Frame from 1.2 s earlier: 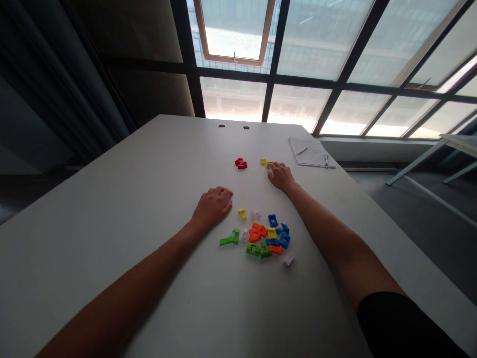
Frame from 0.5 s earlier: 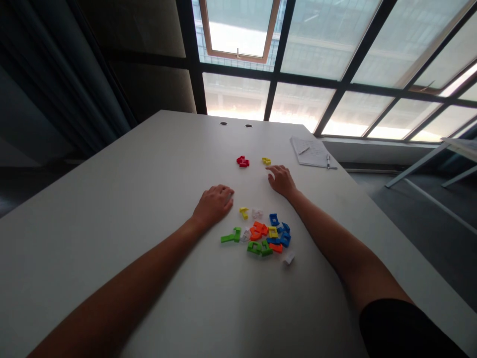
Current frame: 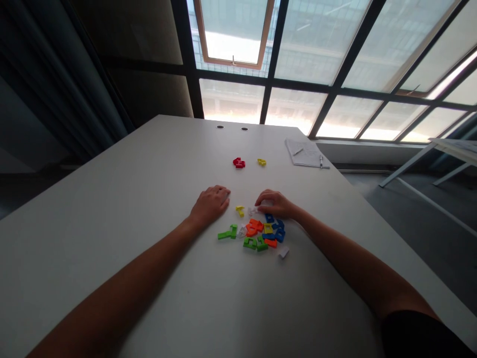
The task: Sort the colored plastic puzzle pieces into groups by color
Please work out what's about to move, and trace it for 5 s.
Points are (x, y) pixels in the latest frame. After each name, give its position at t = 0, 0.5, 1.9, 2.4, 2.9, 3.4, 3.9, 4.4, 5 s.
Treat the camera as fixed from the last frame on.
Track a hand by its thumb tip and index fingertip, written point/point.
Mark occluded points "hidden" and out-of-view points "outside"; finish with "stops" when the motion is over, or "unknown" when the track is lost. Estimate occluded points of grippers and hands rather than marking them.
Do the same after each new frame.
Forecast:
white plastic puzzle piece: (253, 210) (251, 205) (272, 193) (291, 181) stops
yellow plastic puzzle piece: (240, 210) (240, 210) (240, 210) (240, 210) (240, 210) (240, 209) (258, 194) (259, 189) (260, 171)
right hand: (258, 209)/(256, 209) (257, 208)/(256, 207) (267, 195)/(268, 194) (292, 182)/(291, 174) (266, 195)/(261, 195) (242, 218)/(239, 219) (269, 190)/(265, 192) (265, 193)/(259, 191) (258, 177)/(260, 171)

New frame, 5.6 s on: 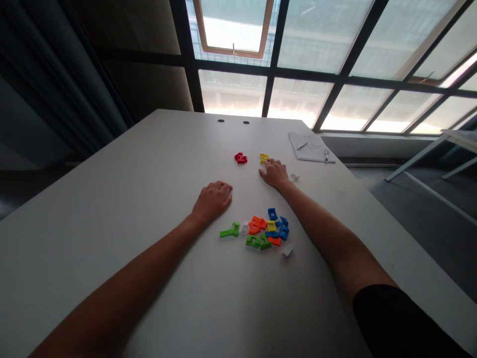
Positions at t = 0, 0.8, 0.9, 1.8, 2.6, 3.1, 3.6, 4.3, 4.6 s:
blue plastic puzzle piece: (273, 214) (273, 214) (273, 214) (278, 194) (273, 193) (278, 170) (287, 157) stops
right hand: (260, 169)/(264, 163) (268, 187)/(264, 183) (272, 197)/(266, 194) (278, 197)/(274, 195) (281, 199)/(274, 195) (280, 177)/(278, 175) (289, 163)/(287, 161) (310, 174)/(307, 168) (289, 200)/(286, 203)

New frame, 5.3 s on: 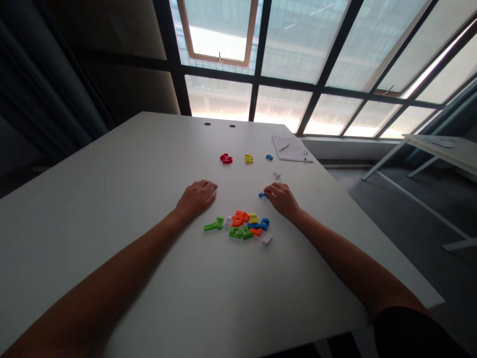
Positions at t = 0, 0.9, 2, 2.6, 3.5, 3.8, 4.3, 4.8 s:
blue plastic puzzle piece: (263, 195) (262, 170) (270, 160) stops
blue plastic puzzle piece: (265, 224) (265, 224) (265, 224) (265, 224) (264, 195) (260, 177) (263, 164) (265, 160)
right hand: (264, 191)/(264, 194) (264, 166)/(263, 167) (272, 161)/(274, 156) (268, 188)/(266, 189) (265, 194)/(267, 197) (263, 176)/(262, 179) (265, 163)/(263, 161) (268, 160)/(268, 154)

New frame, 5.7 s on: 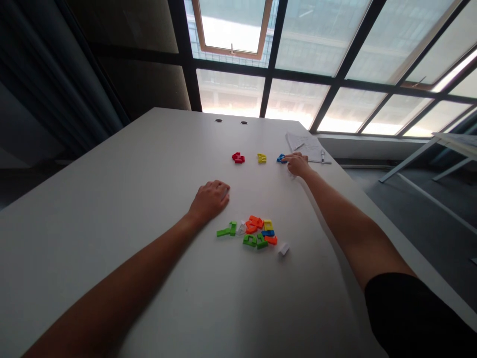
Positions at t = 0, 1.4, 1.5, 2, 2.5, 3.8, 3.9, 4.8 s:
yellow plastic puzzle piece: (268, 225) (269, 226) (269, 217) (269, 185) (267, 166) stops
right hand: (290, 164)/(280, 160) (275, 220)/(267, 227) (276, 214)/(267, 220) (272, 195)/(268, 184) (267, 172)/(265, 165) (267, 210)/(261, 210) (267, 217)/(259, 218) (281, 195)/(273, 187)

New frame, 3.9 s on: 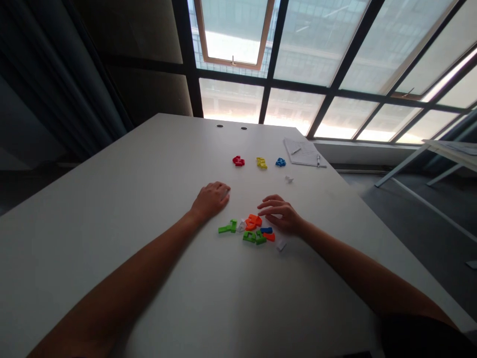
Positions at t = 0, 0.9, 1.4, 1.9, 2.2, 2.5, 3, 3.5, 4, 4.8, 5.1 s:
orange plastic puzzle piece: (256, 218) (256, 218) (256, 218) (256, 218) (262, 203) (267, 192) (268, 192) (266, 192) stops
orange plastic puzzle piece: (253, 222) (253, 222) (253, 222) (261, 201) (261, 196) stops
right hand: (265, 216)/(258, 216) (279, 196)/(271, 188) (267, 212)/(262, 217) (269, 206)/(261, 206) (268, 204)/(259, 200) (268, 203)/(261, 197) (267, 203)/(267, 187) (261, 199)/(265, 183) (265, 198)/(264, 183) (267, 196)/(264, 189) (266, 199)/(262, 197)

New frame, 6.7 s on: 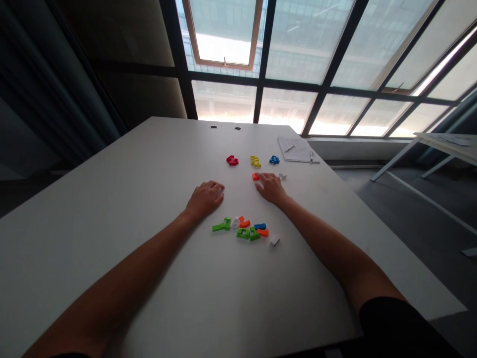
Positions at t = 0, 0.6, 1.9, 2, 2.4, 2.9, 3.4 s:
orange plastic puzzle piece: (244, 223) (244, 223) (250, 193) (250, 191) (250, 187) (251, 181) (252, 181)
right hand: (257, 183)/(255, 174) (260, 186)/(255, 177) (253, 196)/(250, 197) (254, 194)/(250, 193) (254, 194)/(249, 189) (254, 192)/(249, 185) (255, 193)/(251, 184)

